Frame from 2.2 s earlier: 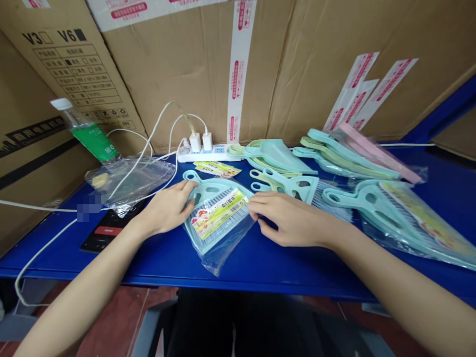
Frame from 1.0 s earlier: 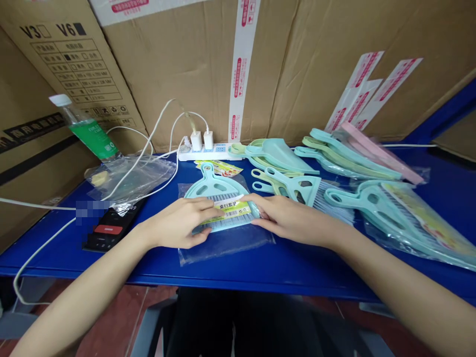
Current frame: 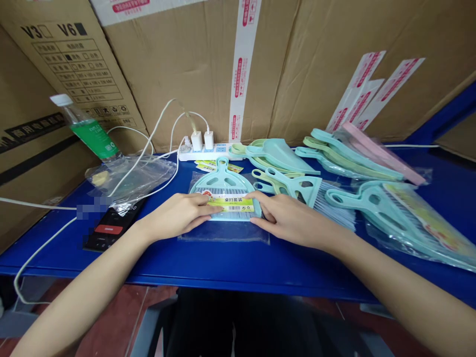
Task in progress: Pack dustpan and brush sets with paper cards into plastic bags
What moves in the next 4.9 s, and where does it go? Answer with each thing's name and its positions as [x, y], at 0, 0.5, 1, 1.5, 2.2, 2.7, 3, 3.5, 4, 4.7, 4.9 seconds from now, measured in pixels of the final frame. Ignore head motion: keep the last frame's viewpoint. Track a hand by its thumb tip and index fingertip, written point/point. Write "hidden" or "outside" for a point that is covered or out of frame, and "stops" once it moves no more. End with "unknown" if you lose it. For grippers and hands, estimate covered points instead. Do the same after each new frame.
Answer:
left hand: [209, 215]/[222, 212] [208, 214]/[223, 211] [203, 215]/[203, 220] [200, 222]/[199, 231] [203, 229]/[199, 238] [191, 232]/[198, 233] [192, 232]/[201, 232] [199, 231]/[201, 233] [198, 231]/[198, 236] [211, 269]/[204, 239] [206, 260]/[205, 241]
right hand: [252, 217]/[243, 202] [251, 214]/[242, 203] [254, 214]/[252, 212] [257, 221]/[269, 225] [259, 226]/[273, 231] [254, 220]/[274, 228] [255, 221]/[273, 228] [255, 222]/[270, 227] [254, 223]/[259, 225] stops

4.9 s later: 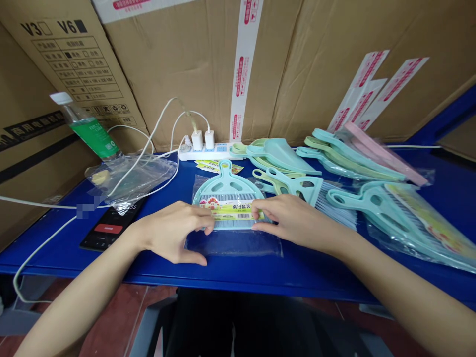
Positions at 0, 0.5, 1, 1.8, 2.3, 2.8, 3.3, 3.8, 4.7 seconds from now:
left hand: [206, 260]/[205, 241] [210, 252]/[209, 242] [208, 249]/[206, 257] [203, 230]/[209, 230] [206, 221]/[207, 228] [207, 211]/[209, 213] [207, 210]/[208, 210] [206, 209]/[208, 211] [203, 208]/[204, 215]
right hand: [254, 225]/[257, 223] [254, 223]/[248, 229] [253, 225]/[246, 236] [250, 224]/[254, 238] [251, 219]/[254, 230] [249, 216]/[242, 211] [250, 211]/[242, 207] [254, 203]/[247, 195] [260, 209]/[248, 205]

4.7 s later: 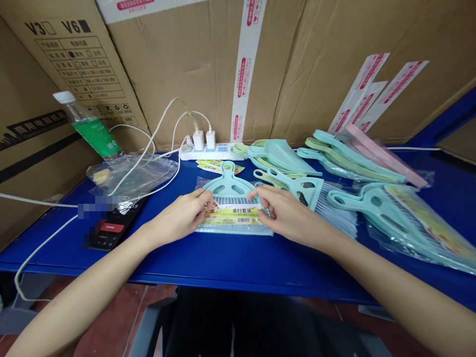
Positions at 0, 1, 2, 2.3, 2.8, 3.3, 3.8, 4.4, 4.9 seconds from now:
left hand: [204, 208]/[206, 215] [204, 211]/[205, 209] [192, 211]/[197, 206] stops
right hand: [261, 210]/[249, 205] [259, 207]/[243, 208] [266, 213]/[235, 221] [262, 212]/[237, 223] [262, 211]/[246, 223] [271, 208]/[271, 223] [256, 207]/[255, 214] [245, 219]/[241, 222] [245, 218]/[240, 221]

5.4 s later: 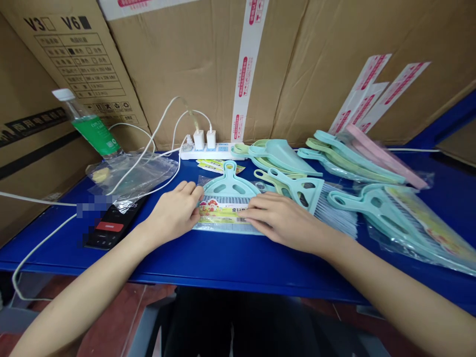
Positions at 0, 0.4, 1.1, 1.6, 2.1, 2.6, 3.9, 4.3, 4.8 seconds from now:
left hand: [191, 206]/[197, 202] [210, 217]/[232, 218] [205, 211]/[224, 216] [189, 205]/[211, 216] [175, 203]/[196, 216] [200, 213]/[220, 215] [204, 212]/[222, 217] [195, 206]/[217, 216] [184, 201]/[205, 215]
right hand: [246, 217]/[238, 221] [245, 218]/[236, 222] [247, 219]/[236, 222] [249, 218]/[234, 221] [251, 217]/[238, 221] [251, 215]/[242, 224] [245, 224]/[232, 220] [251, 219]/[254, 227] [259, 214]/[272, 229]

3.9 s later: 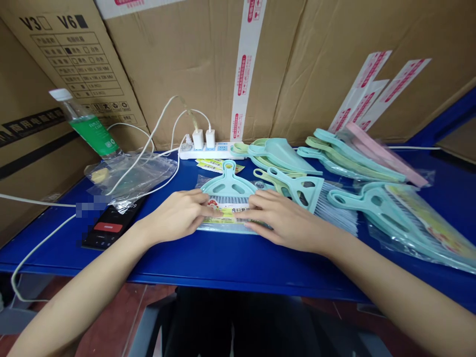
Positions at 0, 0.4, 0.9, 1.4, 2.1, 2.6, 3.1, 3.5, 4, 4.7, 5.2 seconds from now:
left hand: [203, 212]/[221, 217] [194, 206]/[216, 216] [183, 201]/[204, 215] [177, 199]/[193, 214] [202, 201]/[202, 208] [210, 211]/[218, 215] [209, 215]/[227, 217] [207, 217]/[228, 220] stops
right hand: [244, 223]/[231, 220] [251, 218]/[254, 227] [259, 213]/[272, 228] [261, 207]/[278, 224] [257, 205]/[259, 215] [252, 210]/[254, 219] [240, 224]/[228, 220] [241, 222]/[230, 219] [242, 222]/[232, 220] [242, 223]/[230, 218] [243, 223]/[233, 223]

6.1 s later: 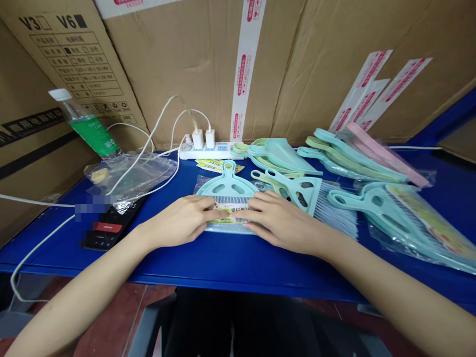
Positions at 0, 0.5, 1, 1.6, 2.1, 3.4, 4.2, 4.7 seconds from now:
left hand: [203, 218]/[227, 217] [203, 219]/[226, 219] [204, 214]/[223, 217] [183, 203]/[203, 216] [179, 202]/[194, 216] [206, 200]/[190, 203] [192, 208]/[193, 205] [192, 209]/[192, 207]
right hand: [243, 223]/[234, 222] [243, 223]/[232, 222] [243, 219]/[235, 222] [255, 215]/[265, 232] [265, 212]/[274, 227] [255, 204]/[268, 218] [256, 206]/[270, 222] [256, 209]/[273, 222]

